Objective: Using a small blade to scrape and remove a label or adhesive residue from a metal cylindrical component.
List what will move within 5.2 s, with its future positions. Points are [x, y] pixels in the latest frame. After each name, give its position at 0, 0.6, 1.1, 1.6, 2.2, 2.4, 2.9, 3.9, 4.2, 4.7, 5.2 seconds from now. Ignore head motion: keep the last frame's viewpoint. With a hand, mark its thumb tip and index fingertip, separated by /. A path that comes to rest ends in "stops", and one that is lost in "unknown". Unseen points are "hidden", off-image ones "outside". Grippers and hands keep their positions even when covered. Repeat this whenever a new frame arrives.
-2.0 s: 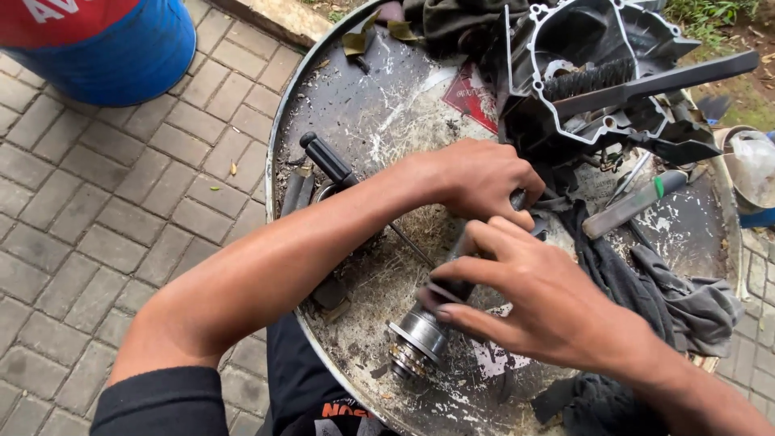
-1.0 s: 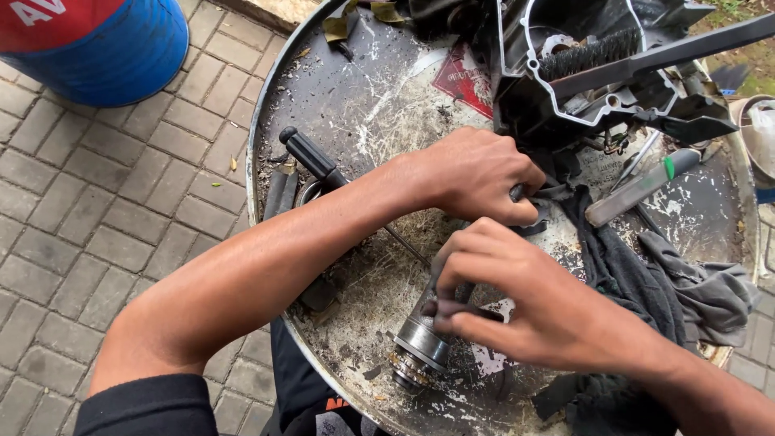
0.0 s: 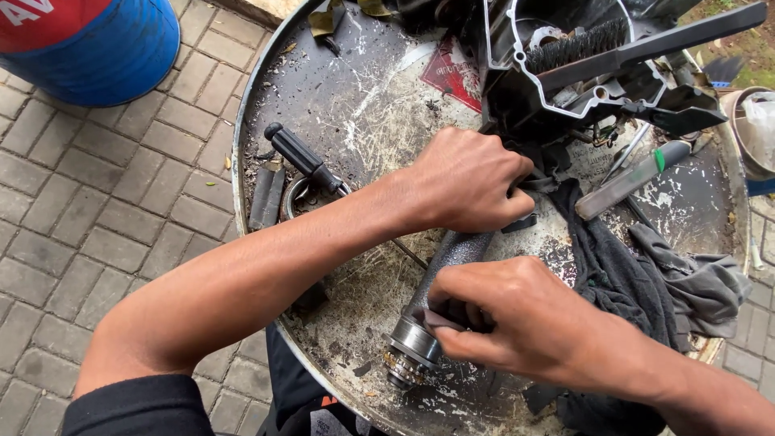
textured metal cylinder with geared end: [446, 279] [452, 263] [453, 266] [451, 271] [452, 266] [448, 279] [450, 273] [453, 269] [449, 275] [452, 269] [449, 264]
small folded piece of sandpaper: [443, 319] [421, 307] [435, 315] [448, 328] [424, 315] [472, 337] [464, 307] [438, 323] [444, 339] [438, 333] [434, 318]
left hand: [518, 191]/[491, 195] [520, 191]/[491, 196] [517, 192]/[492, 196] [520, 193]/[504, 184] [523, 188]/[527, 172] [526, 188]/[529, 171] [523, 190]/[493, 195] [517, 178]/[483, 192] [521, 181]/[483, 195] [505, 188]/[490, 190] [513, 192]/[499, 168]
right hand: [436, 329]/[443, 314] [412, 318]/[413, 301] [426, 330]/[449, 319] [449, 338]/[471, 321] [425, 326]/[438, 310] [492, 349]/[506, 339] [468, 332]/[438, 292] [433, 329]/[413, 308] [455, 340]/[432, 327] [436, 342]/[416, 320] [427, 325]/[409, 304]

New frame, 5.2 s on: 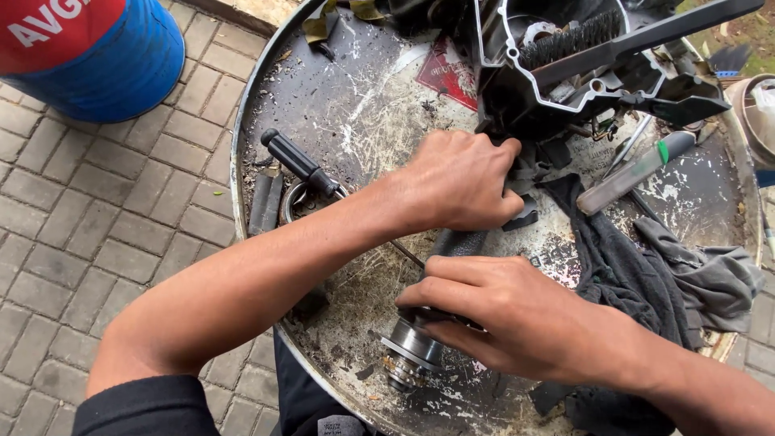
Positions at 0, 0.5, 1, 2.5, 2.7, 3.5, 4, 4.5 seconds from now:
textured metal cylinder with geared end: [449, 264] [445, 272] [451, 267] [441, 278] [437, 282] [455, 256] [455, 265] [443, 289]
small folded piece of sandpaper: [431, 317] [434, 330] [413, 317] [463, 308] [449, 315] [426, 330] [427, 323] [458, 269]
left hand: [511, 189]/[496, 166] [505, 189]/[491, 184] [507, 190]/[495, 177] [512, 184]/[497, 177] [517, 171]/[491, 179] [532, 175]/[498, 187] [533, 176]/[498, 188] [532, 173]/[493, 183]
right hand: [424, 325]/[405, 304] [436, 341]/[428, 331] [408, 321]/[398, 310] [474, 306]/[453, 299] [452, 303]/[442, 300] [436, 329]/[425, 330] [445, 326]/[422, 345] [472, 273]/[450, 277]

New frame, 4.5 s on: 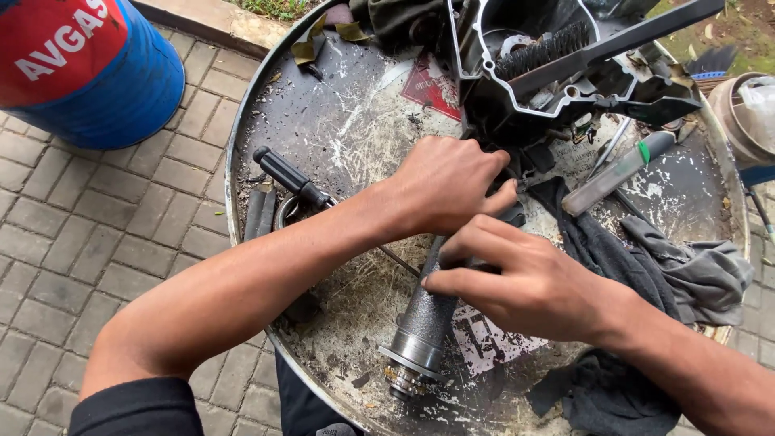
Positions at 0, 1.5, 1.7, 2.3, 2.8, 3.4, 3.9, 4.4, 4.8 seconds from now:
small folded piece of sandpaper: [442, 272] [434, 310] [428, 329] [434, 314] [445, 281] [428, 303] [427, 322] [445, 288] [445, 313]
right hand: [456, 275]/[435, 280] [432, 312]/[419, 297] [424, 337]/[412, 317] [427, 312]/[421, 303] [458, 291]/[445, 294] [460, 311]/[435, 306] [451, 324]/[422, 326] [466, 285]/[448, 291] [458, 324]/[456, 312]

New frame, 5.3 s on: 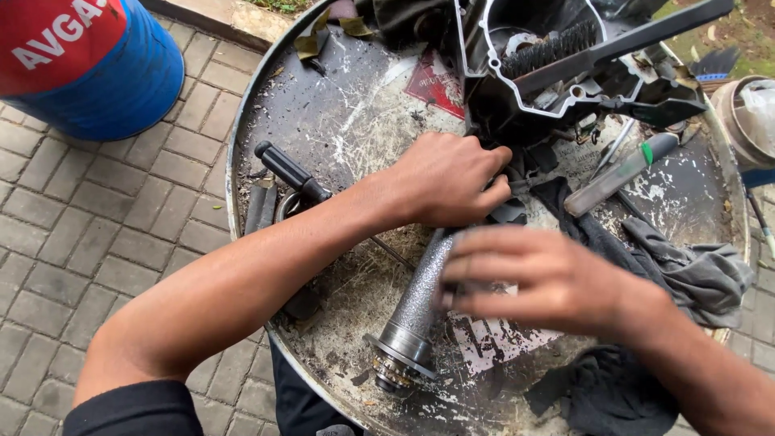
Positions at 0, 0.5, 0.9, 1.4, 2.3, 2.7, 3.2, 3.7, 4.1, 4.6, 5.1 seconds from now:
textured metal cylinder with geared end: [425, 288] [426, 285] [435, 278] [438, 282] [442, 279] [440, 285] [443, 276] [445, 278] stops
small folded piece of sandpaper: [444, 297] [422, 348] [434, 324] [459, 271] [476, 249] [465, 257] [449, 323] [473, 222] [480, 228] [446, 284] [473, 230]
left hand: [506, 175]/[479, 180] [507, 172]/[478, 184] [508, 185]/[496, 182] [501, 186]/[488, 194] [505, 186]/[494, 196] [506, 188]/[488, 199] stops
right hand: [453, 307]/[447, 308] [434, 366]/[438, 360] [461, 335]/[436, 325] [475, 276]/[464, 267] [506, 261]/[482, 251] [482, 272]/[464, 261] [500, 344]/[460, 321] [502, 242]/[478, 222] [503, 247]/[487, 230] [483, 304]/[452, 283] [496, 253]/[475, 229]

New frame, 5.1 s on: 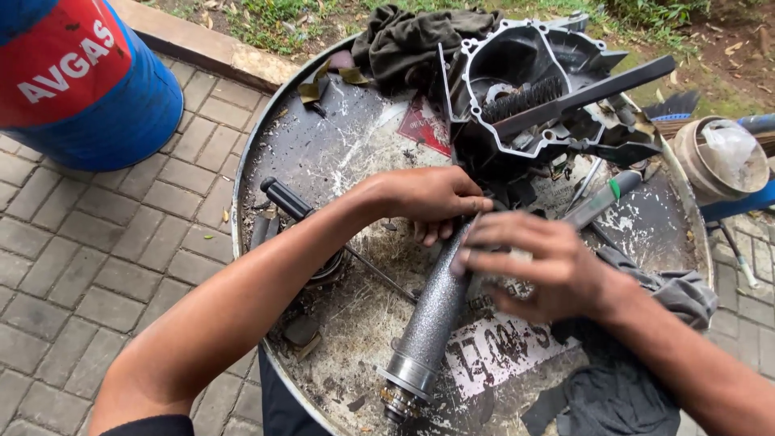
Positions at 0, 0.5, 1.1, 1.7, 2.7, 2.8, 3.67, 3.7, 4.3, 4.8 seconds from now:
small folded piece of sandpaper: [461, 260] [460, 271] [458, 280] [455, 292] [472, 255] [462, 293] [472, 251] [467, 265] [473, 258] [471, 275]
left hand: [490, 206]/[472, 231] [488, 208]/[478, 229] [487, 208]/[477, 228] [487, 209]/[473, 228] [484, 203]/[479, 223] [484, 203]/[479, 224] [485, 203]/[483, 221] [486, 202]/[483, 221] stops
right hand: [483, 281]/[463, 259] [479, 284]/[462, 268] [482, 289]/[466, 276] [483, 299]/[463, 286] [494, 260]/[476, 253] [478, 299]/[459, 300] [480, 272]/[468, 273] [479, 276]/[467, 277] [476, 272]/[471, 270] [478, 289]/[474, 287]

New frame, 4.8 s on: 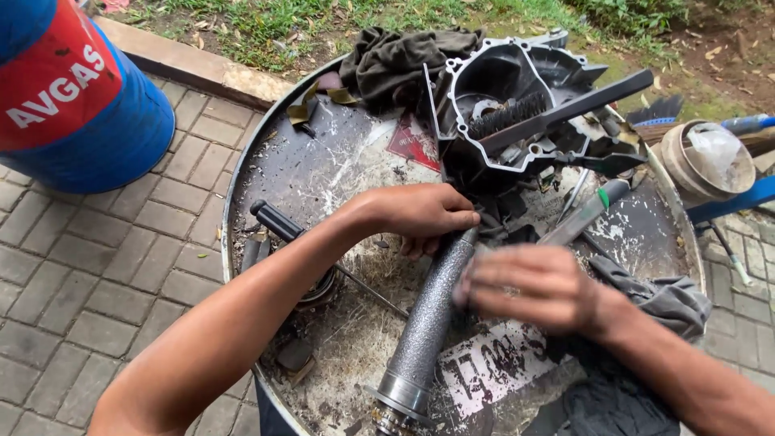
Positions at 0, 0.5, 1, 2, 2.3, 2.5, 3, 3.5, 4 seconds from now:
textured metal cylinder with geared end: [430, 317] [427, 320] [428, 320] [423, 324] [426, 322] [427, 319] [434, 323] [436, 325] [431, 343]
small folded piece of sandpaper: [463, 291] [449, 322] [466, 273] [437, 344] [431, 395] [464, 392] [511, 208] [481, 227] [435, 348]
left hand: [469, 219]/[474, 228] [471, 217]/[472, 232] [473, 217]/[472, 233] [484, 223]/[457, 243] [483, 221]/[458, 241] [484, 223]/[457, 241] [498, 232]/[502, 233] [499, 235]/[469, 231] [515, 234]/[486, 235]
right hand: [470, 305]/[465, 303] [452, 336]/[448, 337] [471, 286]/[468, 287] [451, 358]/[444, 340] [465, 403]/[445, 387] [472, 400]/[469, 372] [527, 205]/[513, 194] [492, 217]/[478, 212] [453, 356]/[438, 349]

